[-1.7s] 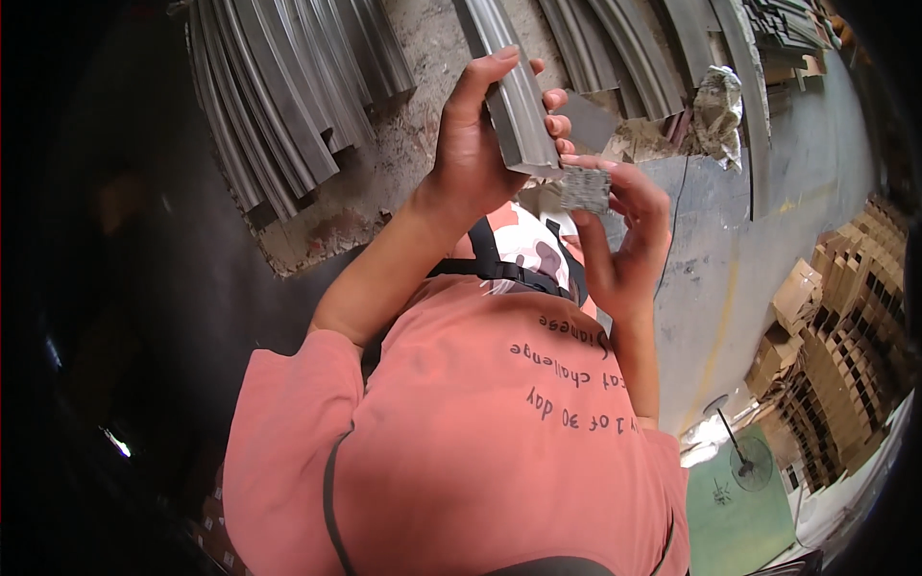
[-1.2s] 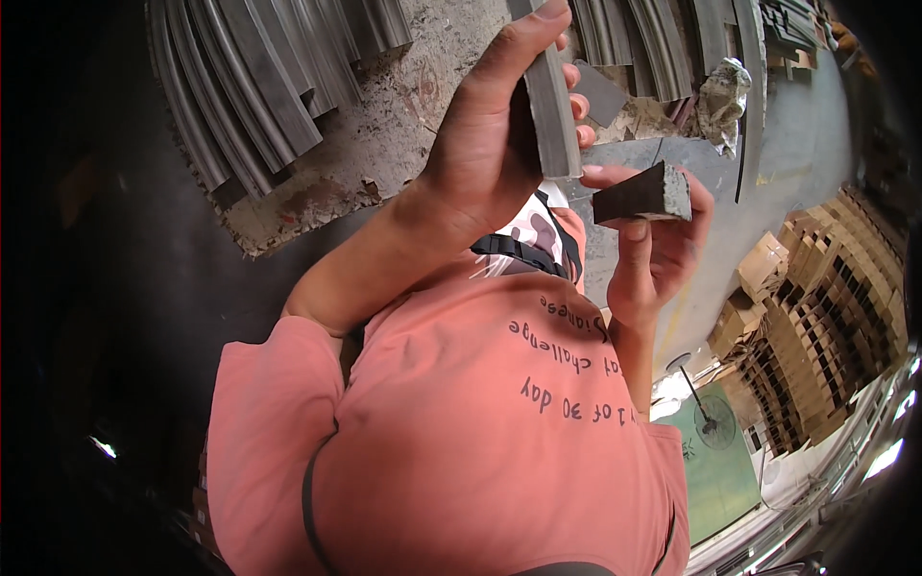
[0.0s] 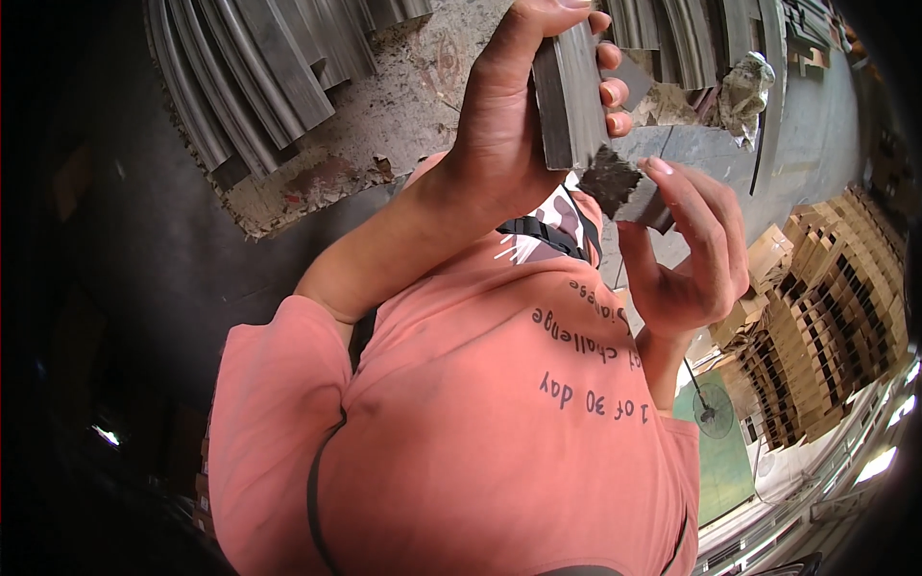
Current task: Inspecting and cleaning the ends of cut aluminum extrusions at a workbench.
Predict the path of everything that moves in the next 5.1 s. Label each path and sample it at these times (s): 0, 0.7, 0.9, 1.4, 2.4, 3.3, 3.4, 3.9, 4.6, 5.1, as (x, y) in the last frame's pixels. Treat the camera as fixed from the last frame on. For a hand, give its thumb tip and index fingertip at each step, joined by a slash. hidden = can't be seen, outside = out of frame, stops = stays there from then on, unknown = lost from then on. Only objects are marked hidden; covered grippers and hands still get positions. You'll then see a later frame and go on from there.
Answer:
long grey profile strip with drilled hole: (566, 72) (568, 77) (566, 75) (598, 80) (616, 91) (588, 87) (590, 89) (585, 91) (567, 89) (546, 86)
small grey block with rough end: (627, 192) (633, 194) (620, 191) (653, 200) (670, 201) (648, 188) (652, 197) (639, 188) (644, 188) (648, 191)
left hand: (559, 3)/(611, 27) outside/(617, 30) outside/(614, 30) outside/(611, 29) outside/(655, 21) outside/(617, 33) outside/(618, 34) outside/(636, 22) outside/(633, 22) outside/(640, 14)
right hand: (617, 207)/(653, 163) (623, 207)/(663, 168) (623, 202)/(660, 165) (633, 210)/(680, 177) (644, 206)/(695, 191) (626, 202)/(675, 179) (628, 206)/(677, 184) (625, 201)/(672, 179) stops

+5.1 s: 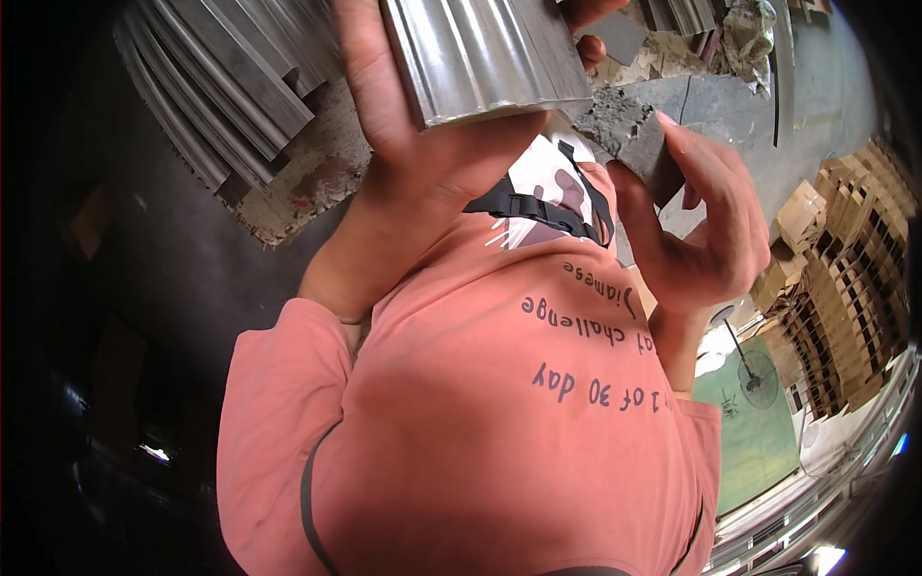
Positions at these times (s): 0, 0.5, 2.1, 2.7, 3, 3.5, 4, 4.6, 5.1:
long grey profile strip with drilled hole: (478, 43) (481, 43) (441, 23) (432, 4) outside outside outside outside outside
small grey block with rough end: (634, 141) (626, 137) (616, 92) (583, 110) (616, 98) (668, 118) (703, 134) (645, 123) (550, 167)
right hand: (613, 155)/(658, 115) (608, 157)/(651, 119) (605, 143)/(660, 87) (585, 149)/(619, 85) (597, 148)/(643, 83) (632, 152)/(688, 103) (678, 156)/(706, 113) (614, 165)/(691, 97) (570, 199)/(618, 96)

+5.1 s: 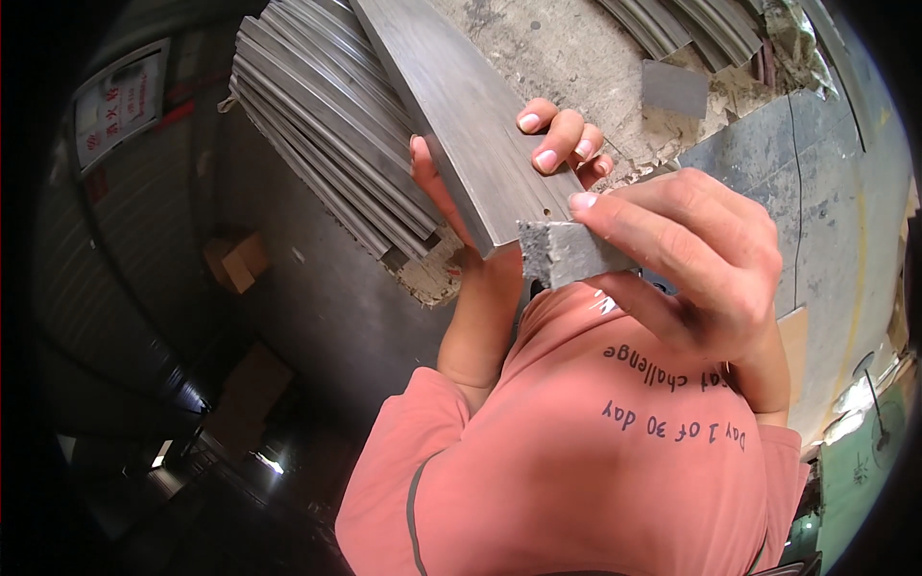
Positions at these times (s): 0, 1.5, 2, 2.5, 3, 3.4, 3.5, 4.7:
long grey profile strip with drilled hole: (464, 115) (459, 130) (459, 129) (453, 130) (452, 126) (449, 133) (450, 134) (438, 149)
small grey block with rough end: (573, 252) (558, 252) (585, 242) (603, 240) (568, 242) (592, 224) (616, 219) (644, 222)
left hand: (404, 153)/(525, 129) (402, 157)/(517, 125) (400, 151)/(516, 126) (395, 157)/(512, 127) (388, 155)/(497, 121) (379, 160)/(487, 123) (378, 161)/(485, 125) (380, 208)/(467, 128)
right hand: (607, 268)/(592, 203) (591, 279)/(582, 210) (604, 275)/(593, 203) (620, 262)/(609, 202) (605, 259)/(598, 200) (618, 246)/(614, 191) (628, 243)/(626, 189) (650, 243)/(652, 197)

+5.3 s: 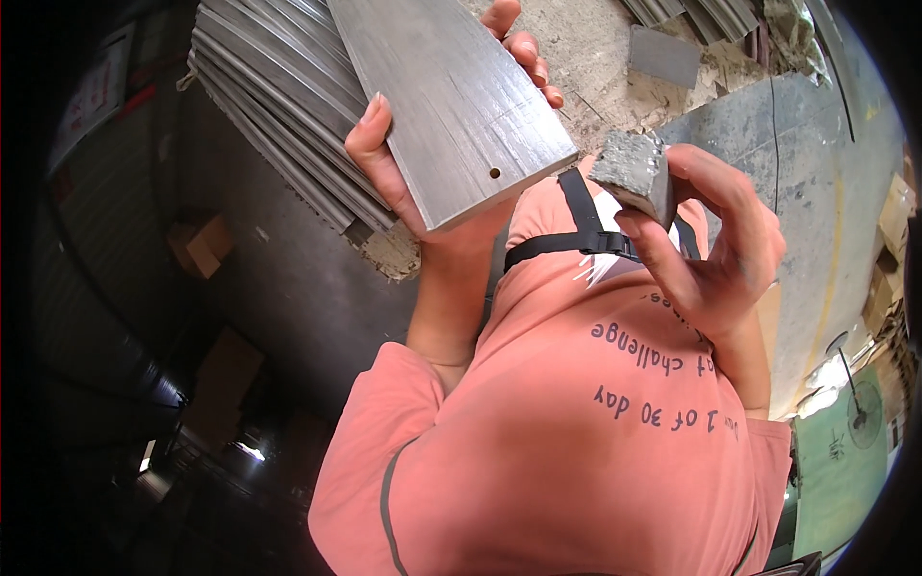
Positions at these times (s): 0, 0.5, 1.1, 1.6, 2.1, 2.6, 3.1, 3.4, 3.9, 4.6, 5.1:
long grey profile strip with drilled hole: (444, 94) (444, 90) (449, 87) (451, 77) (468, 68) (475, 65) (474, 34) (476, 18) (471, 44) (478, 53) (475, 55)
small grey block with rough end: (635, 176) (618, 168) (612, 190) (629, 176) (614, 173) (628, 177) (680, 171) (688, 176) (662, 138) (672, 133) (644, 137)
left hand: (338, 114)/(497, 6) (351, 107)/(511, 11) (360, 106)/(511, 8) (379, 100)/outside (397, 97)/outside (408, 89)/outside (399, 48)/outside (380, 39)/outside (368, 54)/outside (358, 58)/outside (371, 57)/outside
right hand: (632, 208)/(659, 151) (623, 209)/(646, 145) (611, 216)/(629, 172) (616, 217)/(642, 165) (605, 210)/(641, 159) (610, 214)/(646, 168) (648, 194)/(683, 138) (677, 171)/(710, 134) (694, 134)/(698, 92) (695, 127)/(707, 93) (671, 128)/(675, 105)

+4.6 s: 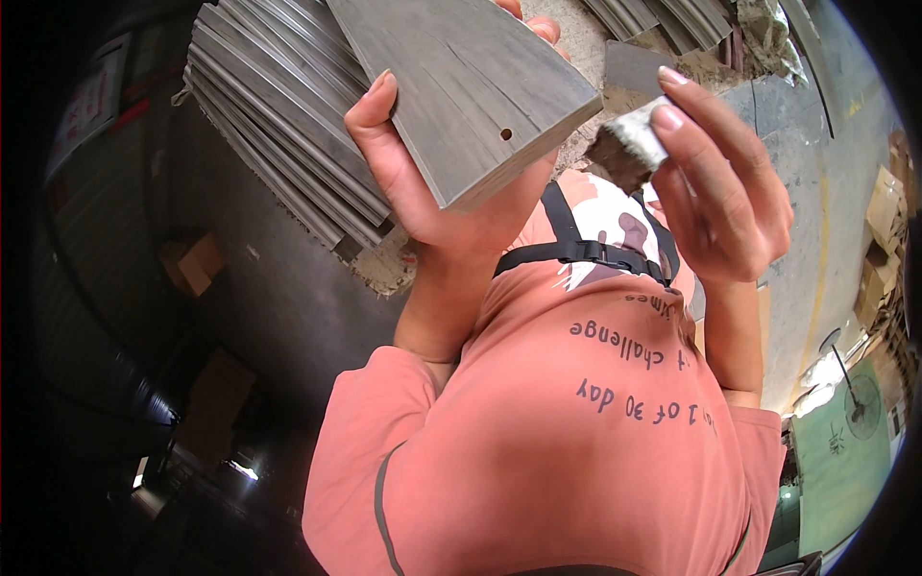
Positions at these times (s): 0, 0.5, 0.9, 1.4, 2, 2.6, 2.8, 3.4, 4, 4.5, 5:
long grey profile strip with drilled hole: (454, 79) (450, 81) (451, 85) (453, 85) (453, 86) (447, 91) (453, 87) (470, 83) (476, 85) (479, 89) (471, 87)
small grey block with rough end: (632, 143) (606, 148) (625, 132) (621, 143) (632, 132) (589, 154) (579, 171) (602, 162) (589, 160) (604, 175) (580, 157)
left hand: (349, 85)/outside (360, 85)/(503, 10) (352, 86)/(501, 7) (354, 83)/(502, 8) (356, 77)/(501, 2) (351, 86)/(496, 7) (344, 81)/(502, 12) (353, 106)/(444, 22) (345, 114)/(456, 19) (364, 103)/(484, 21) (357, 115)/(470, 25)
right hand: (656, 136)/(660, 102) (634, 138)/(631, 116) (640, 127)/(642, 102) (634, 125)/(643, 107) (647, 118)/(651, 105) (609, 148)/(595, 137) (605, 152)/(590, 145) (614, 152)/(609, 138) (620, 153)/(614, 133) (622, 164)/(618, 139) (618, 156)/(609, 133)

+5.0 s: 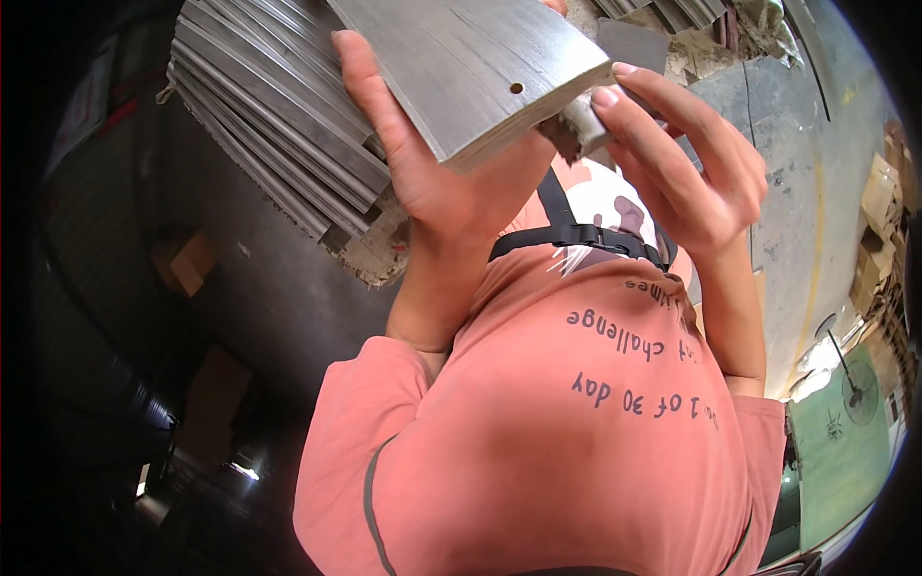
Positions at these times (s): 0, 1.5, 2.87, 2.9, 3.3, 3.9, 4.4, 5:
long grey profile strip with drilled hole: (461, 55) (438, 51) (414, 52) (412, 54) (413, 58) (412, 56) (412, 52) (411, 37)
small grey block with rough end: (579, 125) (574, 137) (601, 87) (605, 75) (603, 105) (583, 114) (614, 89) (645, 75)
left hand: (338, 86)/outside (320, 69)/outside (301, 55)/outside (302, 56)/outside (310, 54)/outside (311, 54)/outside (312, 62)/outside (327, 50)/outside
right hand: (620, 126)/(611, 97) (601, 120)/(611, 110) (601, 83)/(659, 53) (606, 84)/(664, 55) (604, 101)/(658, 65) (597, 111)/(640, 74) (607, 97)/(661, 60) (620, 88)/(682, 51)

